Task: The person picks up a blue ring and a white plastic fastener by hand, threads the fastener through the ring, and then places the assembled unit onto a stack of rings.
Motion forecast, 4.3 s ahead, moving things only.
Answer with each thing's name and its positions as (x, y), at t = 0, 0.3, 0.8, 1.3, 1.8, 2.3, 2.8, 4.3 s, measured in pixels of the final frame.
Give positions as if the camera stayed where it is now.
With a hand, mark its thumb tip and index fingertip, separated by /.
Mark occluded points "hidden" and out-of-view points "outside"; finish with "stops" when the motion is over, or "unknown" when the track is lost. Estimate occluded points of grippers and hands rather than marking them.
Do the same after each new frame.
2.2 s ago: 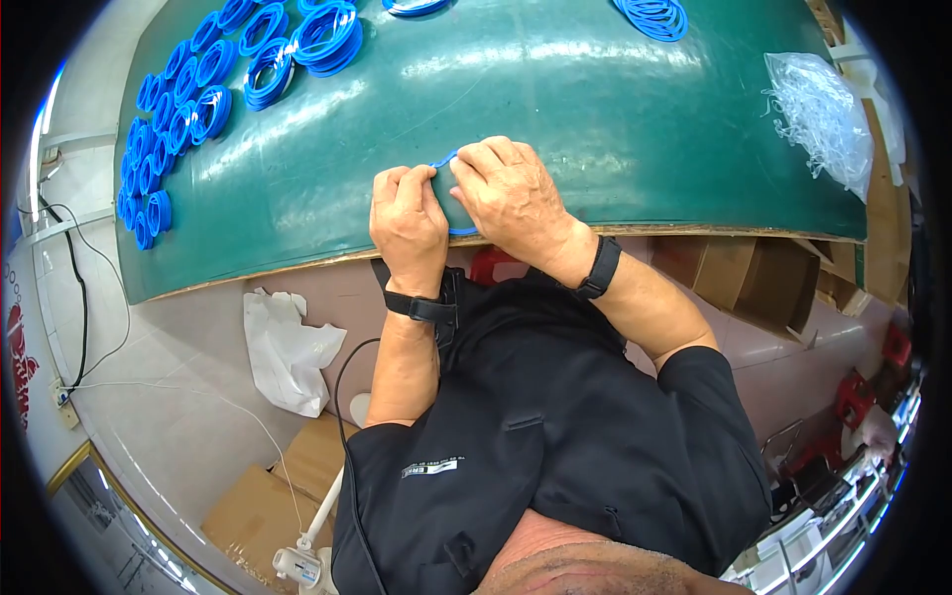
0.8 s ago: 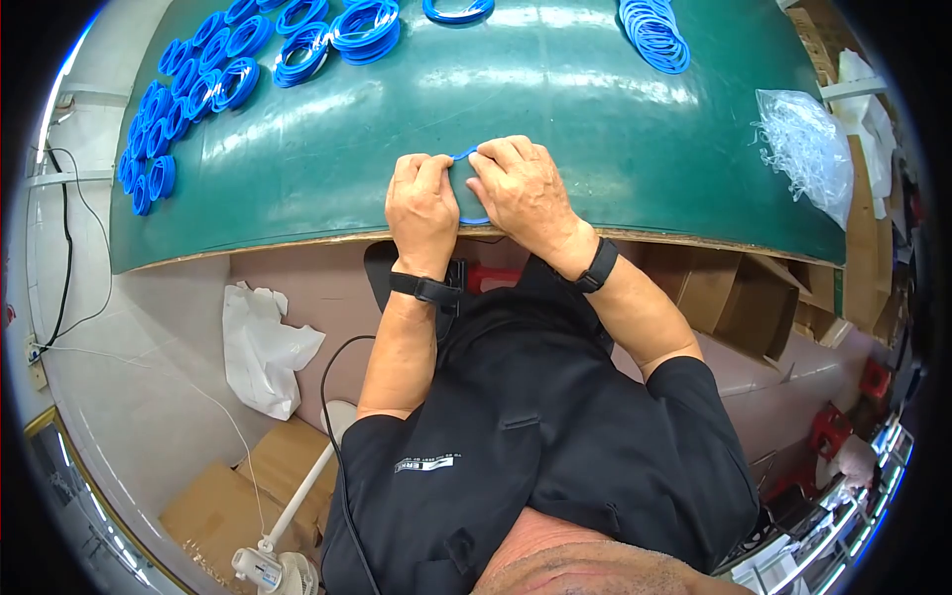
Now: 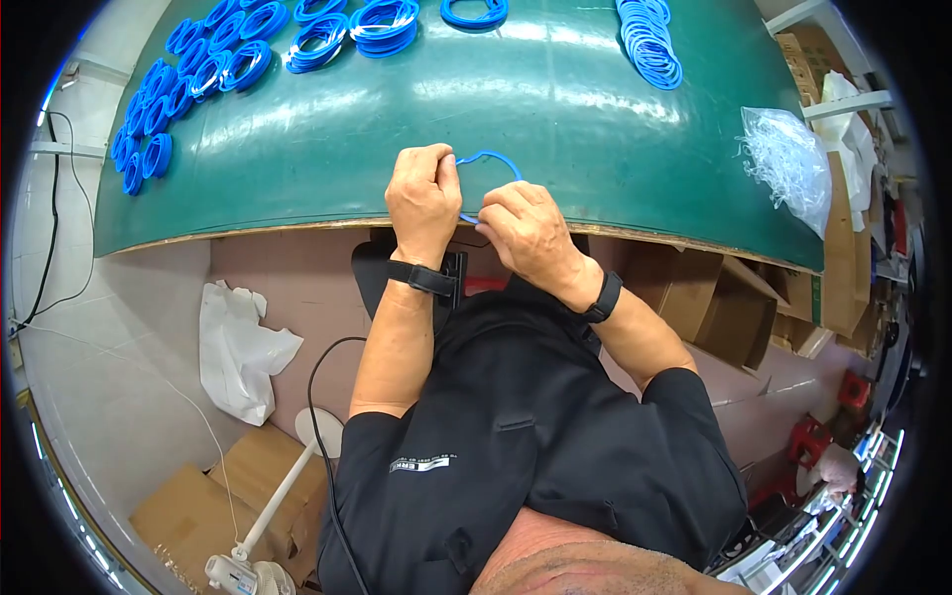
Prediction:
left hand: (446, 158)/(446, 152) (456, 163)/(450, 156) (460, 167)/(453, 155) (460, 169)/(453, 159) (459, 172)/(453, 161) (457, 171)/(451, 162) (459, 172)/(451, 162) (455, 156)/(459, 174)
right hand: (483, 236)/(483, 220) (487, 228)/(493, 215) (487, 226)/(495, 215) (476, 169)/(472, 160) (478, 169)/(474, 163) (477, 169)/(474, 164) (478, 171)/(474, 162) (488, 177)/(484, 173)

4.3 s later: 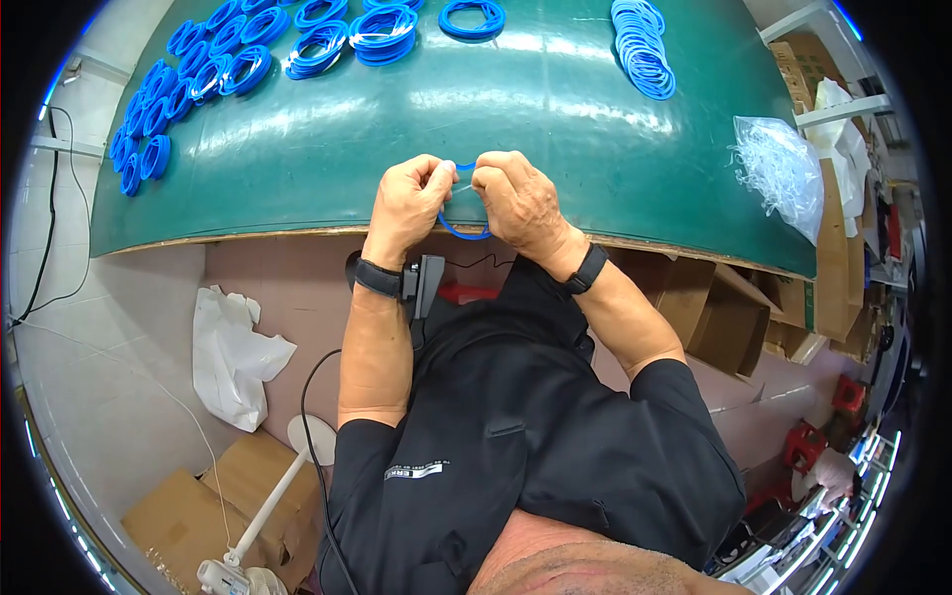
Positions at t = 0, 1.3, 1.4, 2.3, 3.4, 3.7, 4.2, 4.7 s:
blue rubber ring: (470, 201) (433, 171) (431, 170) (429, 169) (430, 175) (431, 175) (431, 176) (440, 177)
thin translucent white strip: (463, 189) (504, 188) (508, 190) (577, 206) hidden hidden hidden hidden
left hand: (451, 164)/(454, 182) (399, 145)/(394, 154) (399, 144)/(394, 153) (393, 143)/(391, 150) (401, 152)/(397, 157) (403, 150)/(397, 155) (403, 150)/(396, 154) (412, 150)/(405, 154)
right hand: (483, 185)/(479, 181) (532, 192)/(537, 191) (536, 196)/(541, 195) (599, 200)/(604, 202) (804, 177)/(807, 177) (795, 186)/(796, 184) (806, 204)/(810, 196) (725, 133)/(732, 122)

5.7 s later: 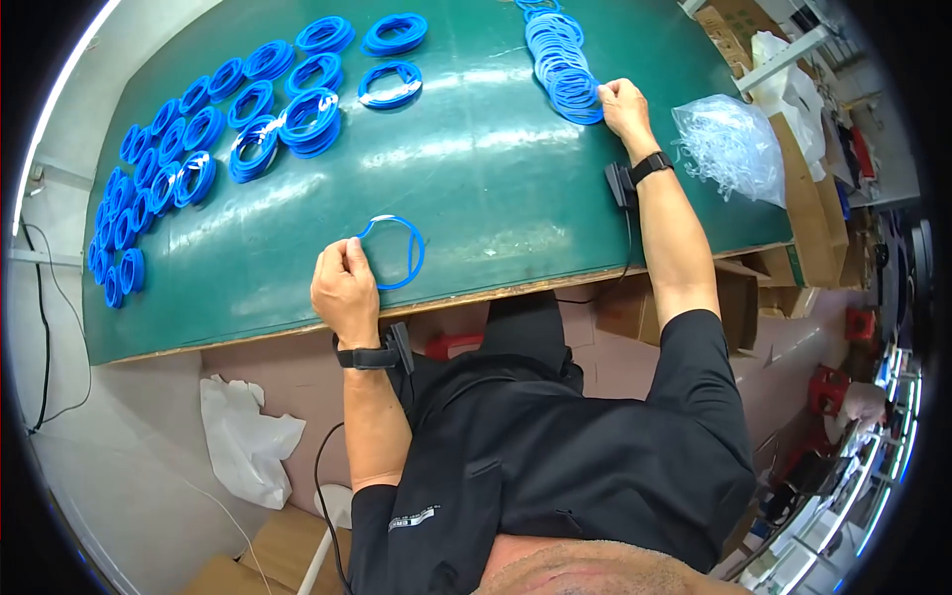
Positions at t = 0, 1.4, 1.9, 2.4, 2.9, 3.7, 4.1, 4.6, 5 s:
blue rubber ring: (388, 251) (399, 119) (391, 82) (393, 81) (381, 85) (389, 85) stops
right hand: (598, 85)/(606, 91) (420, 106)/(418, 113) (407, 65)/(411, 65) (415, 68)/(424, 63) (381, 112)/(384, 96) (517, 70)/(528, 58) (597, 94)/(610, 96) stops

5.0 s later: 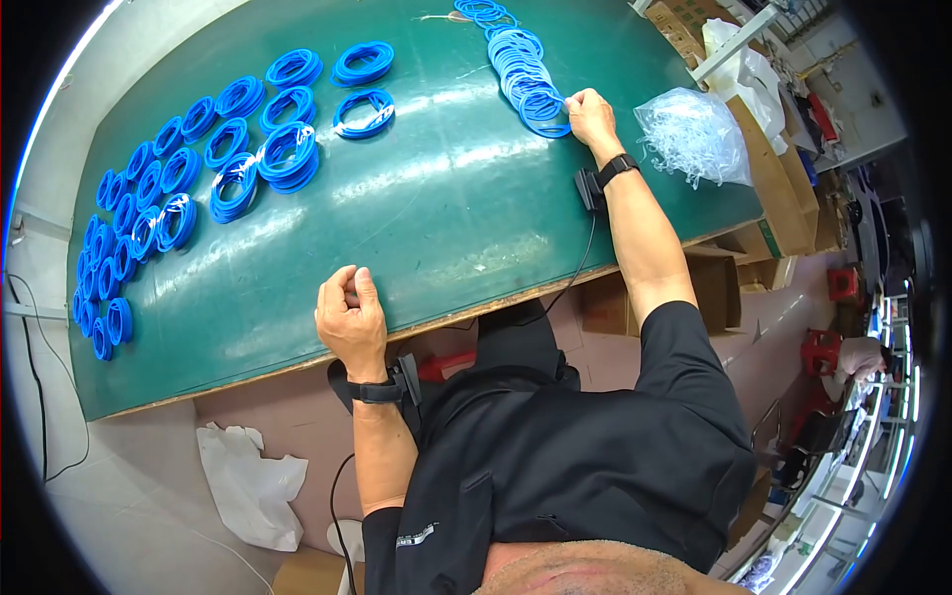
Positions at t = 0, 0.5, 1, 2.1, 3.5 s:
blue rubber ring: (544, 107) (545, 112) (439, 237) (401, 288) (403, 286)
left hand: (364, 271)/(354, 271) (364, 270)/(354, 270) (368, 272)/(357, 271) (378, 270)/(377, 264) (377, 271)/(378, 264)
right hand: (564, 100)/(573, 103) (565, 96)/(566, 100) (454, 204)/(452, 199) (425, 298)/(413, 274) (425, 297)/(417, 275)

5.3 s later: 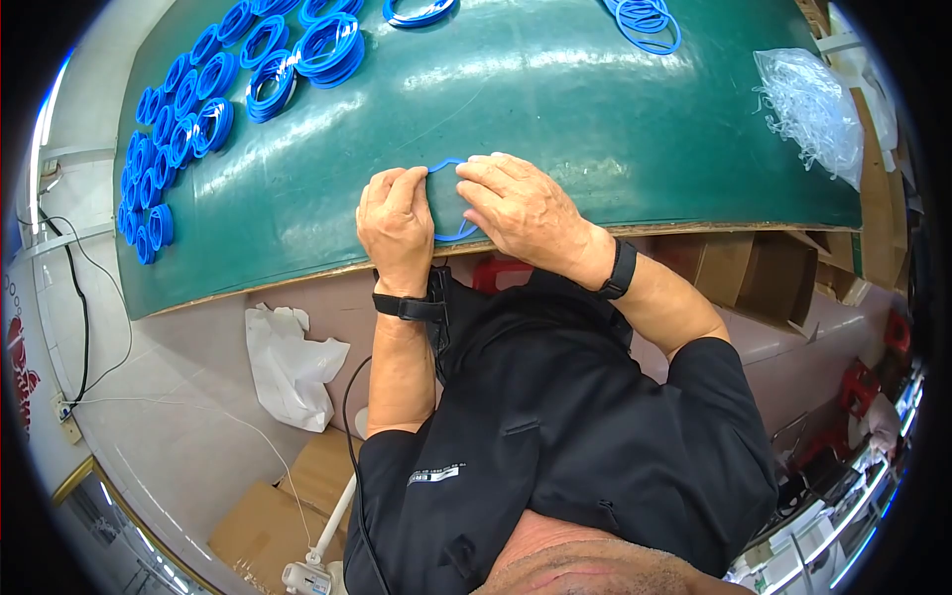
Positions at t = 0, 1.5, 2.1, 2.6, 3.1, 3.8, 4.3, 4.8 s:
blue rubber ring: (448, 199) (446, 202) (444, 203) (445, 203) (445, 204) (441, 207) (448, 223) (460, 220)
left hand: (422, 179)/(423, 172) (414, 185)/(420, 176) (413, 183)/(418, 176) (411, 186)/(417, 177) (410, 185)/(414, 176) (408, 187)/(413, 180) (401, 187)/(403, 179) (419, 185)/(414, 183)

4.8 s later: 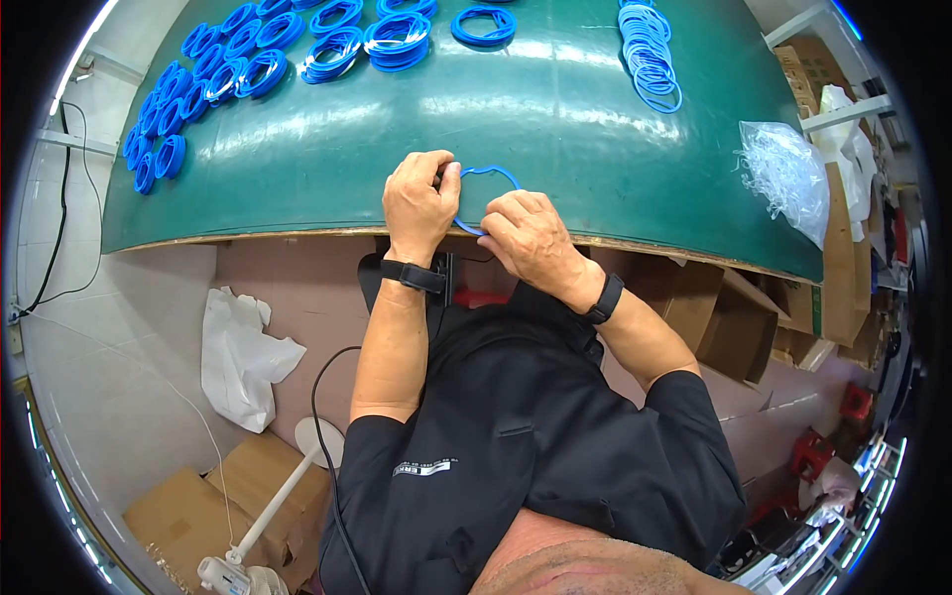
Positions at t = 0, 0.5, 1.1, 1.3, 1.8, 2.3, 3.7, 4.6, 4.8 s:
blue rubber ring: (483, 202) (487, 204) (487, 196) (488, 199) (488, 200) (473, 201) (471, 197) (447, 166) (446, 166)
thin translucent white strip: hidden hidden hidden hidden hidden hidden (471, 195) (513, 199) (519, 202)
left hand: (455, 165)/(451, 163) (456, 167)/(452, 166) (465, 177)/(461, 166) (466, 179)/(460, 170) (467, 181)/(461, 173) (457, 171)/(454, 161) (449, 156)/(452, 176) (402, 142)/(411, 159) (405, 141)/(413, 159)
right hand: (488, 241)/(489, 227) (491, 243)/(492, 231) (493, 187)/(496, 172) (482, 173)/(482, 162) (483, 169)/(480, 165) (483, 173)/(482, 167) (497, 195)/(493, 187) (542, 213)/(548, 211) (557, 216)/(564, 215)

